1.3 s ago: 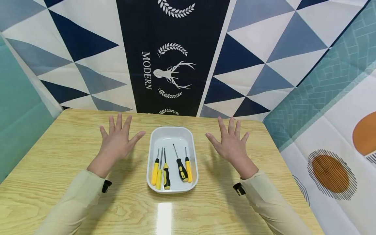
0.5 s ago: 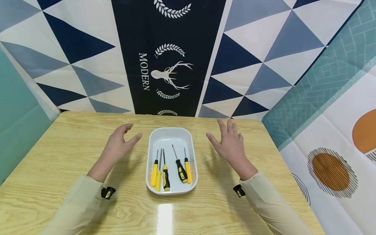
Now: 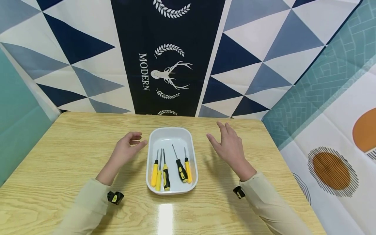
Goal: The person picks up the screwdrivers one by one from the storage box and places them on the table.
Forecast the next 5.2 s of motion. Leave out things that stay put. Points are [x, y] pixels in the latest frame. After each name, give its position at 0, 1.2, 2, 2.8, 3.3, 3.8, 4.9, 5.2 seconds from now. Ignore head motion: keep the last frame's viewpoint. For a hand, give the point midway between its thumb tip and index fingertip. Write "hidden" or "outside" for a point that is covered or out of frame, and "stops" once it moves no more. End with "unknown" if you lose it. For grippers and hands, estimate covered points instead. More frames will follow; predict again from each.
left hand: [149, 137] [155, 146] stops
right hand: [220, 129] [219, 133] [217, 138] [212, 143] [209, 145] [203, 149] [187, 158] [184, 161]

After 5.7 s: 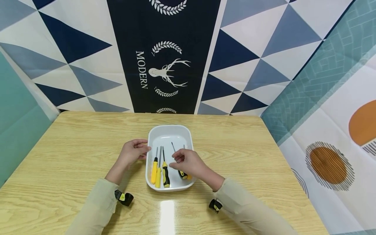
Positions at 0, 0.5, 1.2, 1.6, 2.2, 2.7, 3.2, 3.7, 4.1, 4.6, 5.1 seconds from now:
yellow and black screwdriver with yellow end cap: [165, 168] [165, 168] [165, 168] [165, 168] [165, 168] [165, 167] [165, 167] [164, 168] [165, 165] [166, 162] [169, 157]
right hand: [177, 162] [173, 163] [171, 166] [171, 169] [171, 173] [171, 172] [171, 174] [169, 173] [171, 168] [172, 164] [175, 159]

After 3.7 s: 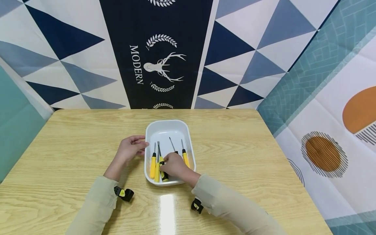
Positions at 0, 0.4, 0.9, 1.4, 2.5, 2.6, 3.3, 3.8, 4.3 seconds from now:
yellow and black screwdriver with yellow end cap: [162, 163] [164, 161] [165, 157] [168, 152] [178, 143] [180, 142] [188, 138] [195, 137] [200, 139]
right hand: [168, 168] [169, 164] [170, 160] [173, 154] [184, 144] [185, 143] [193, 140] [201, 138] [207, 140]

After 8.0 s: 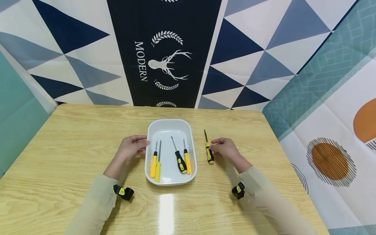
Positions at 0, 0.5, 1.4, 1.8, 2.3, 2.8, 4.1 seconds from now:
right hand: [217, 144] [216, 140] [200, 142] [195, 145] [190, 147] [186, 148] [176, 153]

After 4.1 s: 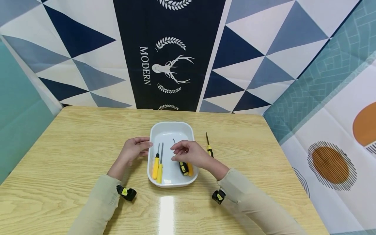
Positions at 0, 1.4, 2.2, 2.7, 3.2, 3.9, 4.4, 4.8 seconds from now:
right hand: [178, 155] [173, 158] [170, 158] [170, 160] [169, 161] [166, 166] stops

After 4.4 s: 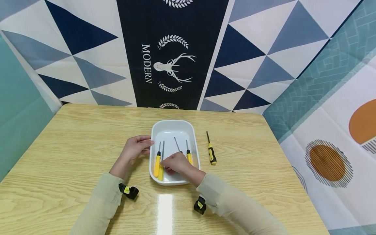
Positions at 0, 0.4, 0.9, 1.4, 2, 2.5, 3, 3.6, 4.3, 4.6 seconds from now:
all-yellow handled screwdriver with long shaft: [162, 163] [162, 163] [162, 163] [162, 163] [162, 163] [165, 162] [167, 160] [168, 157] [173, 150] [173, 149]
right hand: [167, 165] [167, 165] [166, 166] [168, 166] [168, 166] [170, 165] [172, 163] [173, 158] [177, 152] [178, 151]

